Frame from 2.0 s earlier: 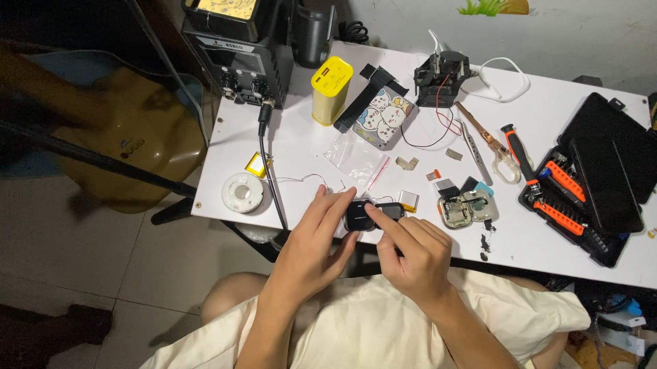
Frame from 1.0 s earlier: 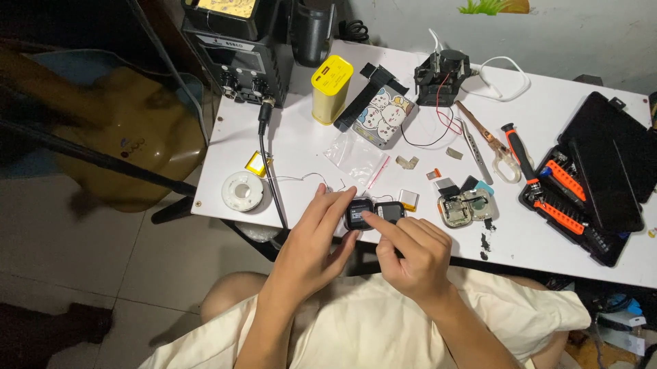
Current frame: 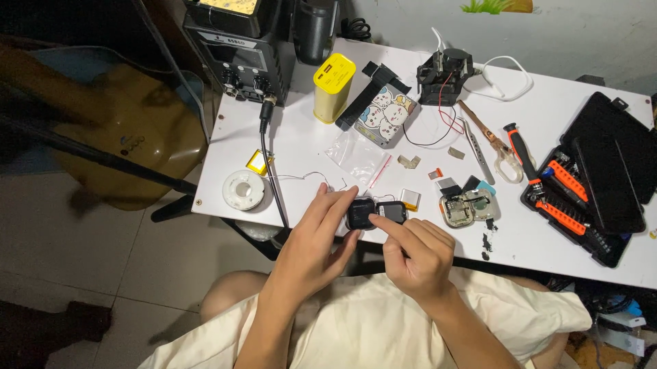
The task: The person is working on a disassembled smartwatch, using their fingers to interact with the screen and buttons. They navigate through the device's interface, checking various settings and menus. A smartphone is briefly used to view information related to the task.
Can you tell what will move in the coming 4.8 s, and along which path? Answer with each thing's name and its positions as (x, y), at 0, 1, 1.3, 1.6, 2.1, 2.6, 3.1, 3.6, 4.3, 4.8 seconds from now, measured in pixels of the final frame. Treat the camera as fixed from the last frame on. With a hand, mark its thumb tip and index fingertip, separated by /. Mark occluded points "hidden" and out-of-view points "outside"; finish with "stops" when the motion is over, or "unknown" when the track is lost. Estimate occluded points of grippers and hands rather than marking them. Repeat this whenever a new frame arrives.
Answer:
left hand: (359, 231)/(359, 187) (360, 231)/(358, 186) (359, 231)/(358, 186) (358, 231)/(359, 187) (357, 229)/(358, 185) (355, 234)/(355, 185) (354, 234)/(354, 186) (357, 232)/(357, 189) (355, 240)/(359, 204) (356, 243)/(359, 206)
right hand: (397, 225)/(371, 218) (395, 226)/(369, 212) (395, 226)/(370, 211) (393, 226)/(369, 214) (393, 222)/(369, 209) (395, 228)/(381, 207) (395, 229)/(375, 206) (395, 226)/(371, 209) (394, 235)/(373, 221) (391, 235)/(370, 223)

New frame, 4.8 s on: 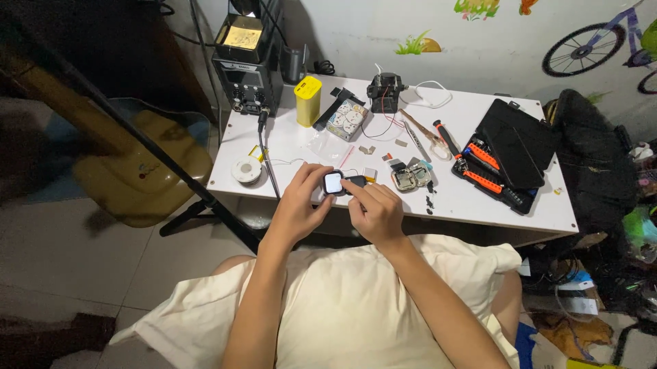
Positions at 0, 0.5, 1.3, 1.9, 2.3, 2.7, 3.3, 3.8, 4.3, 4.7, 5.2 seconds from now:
black smartphone: (515, 158) (515, 158) (515, 158) (515, 158) (515, 158) (515, 158) (502, 154) (591, 177) (540, 201) (447, 190) (372, 177)
right hand: (358, 191)/(342, 183) (359, 190)/(342, 178) (360, 188)/(343, 179) (360, 184)/(340, 173) (401, 179)/(390, 175) (518, 181)/(523, 161) (487, 182)/(528, 141) (526, 188)/(650, 183) (515, 255)/(572, 168) (467, 217)/(467, 161) (388, 217)/(369, 161)

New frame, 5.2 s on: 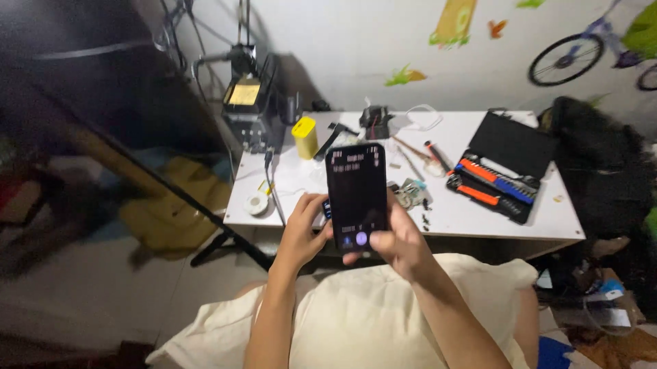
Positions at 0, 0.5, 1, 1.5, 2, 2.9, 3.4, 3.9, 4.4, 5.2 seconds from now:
black smartphone: (357, 199) (336, 229) (331, 225) (331, 225) (332, 225) (336, 226) (335, 223) (340, 219) (360, 232) (360, 203)
opened black smartwatch: (326, 209) (334, 186) (332, 187) (333, 186) (333, 186) hidden hidden (330, 193) stops
right hand: (374, 233)/(357, 184) (347, 263)/(337, 214) (351, 257)/(334, 215) (355, 249)/(334, 215) (355, 251)/(334, 216) (349, 258)/(338, 214) (360, 249)/(338, 211) (364, 221)/(337, 206) (390, 204)/(362, 209) (374, 244)/(361, 186)

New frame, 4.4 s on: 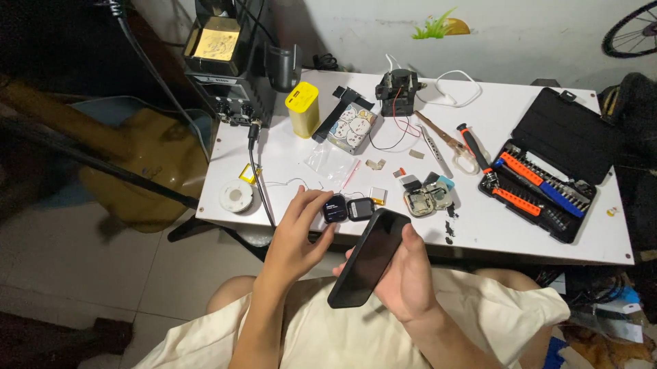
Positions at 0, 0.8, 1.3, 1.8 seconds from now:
black smartphone: (369, 259) (374, 236) (376, 250) (349, 265)
left hand: (333, 228)/(332, 194) (332, 227)/(332, 195) (330, 228)/(330, 195) (346, 245)/(333, 191)
right hand: (410, 225)/(371, 224) (391, 297)/(374, 208) (392, 305)/(369, 225) (361, 317)/(345, 236)

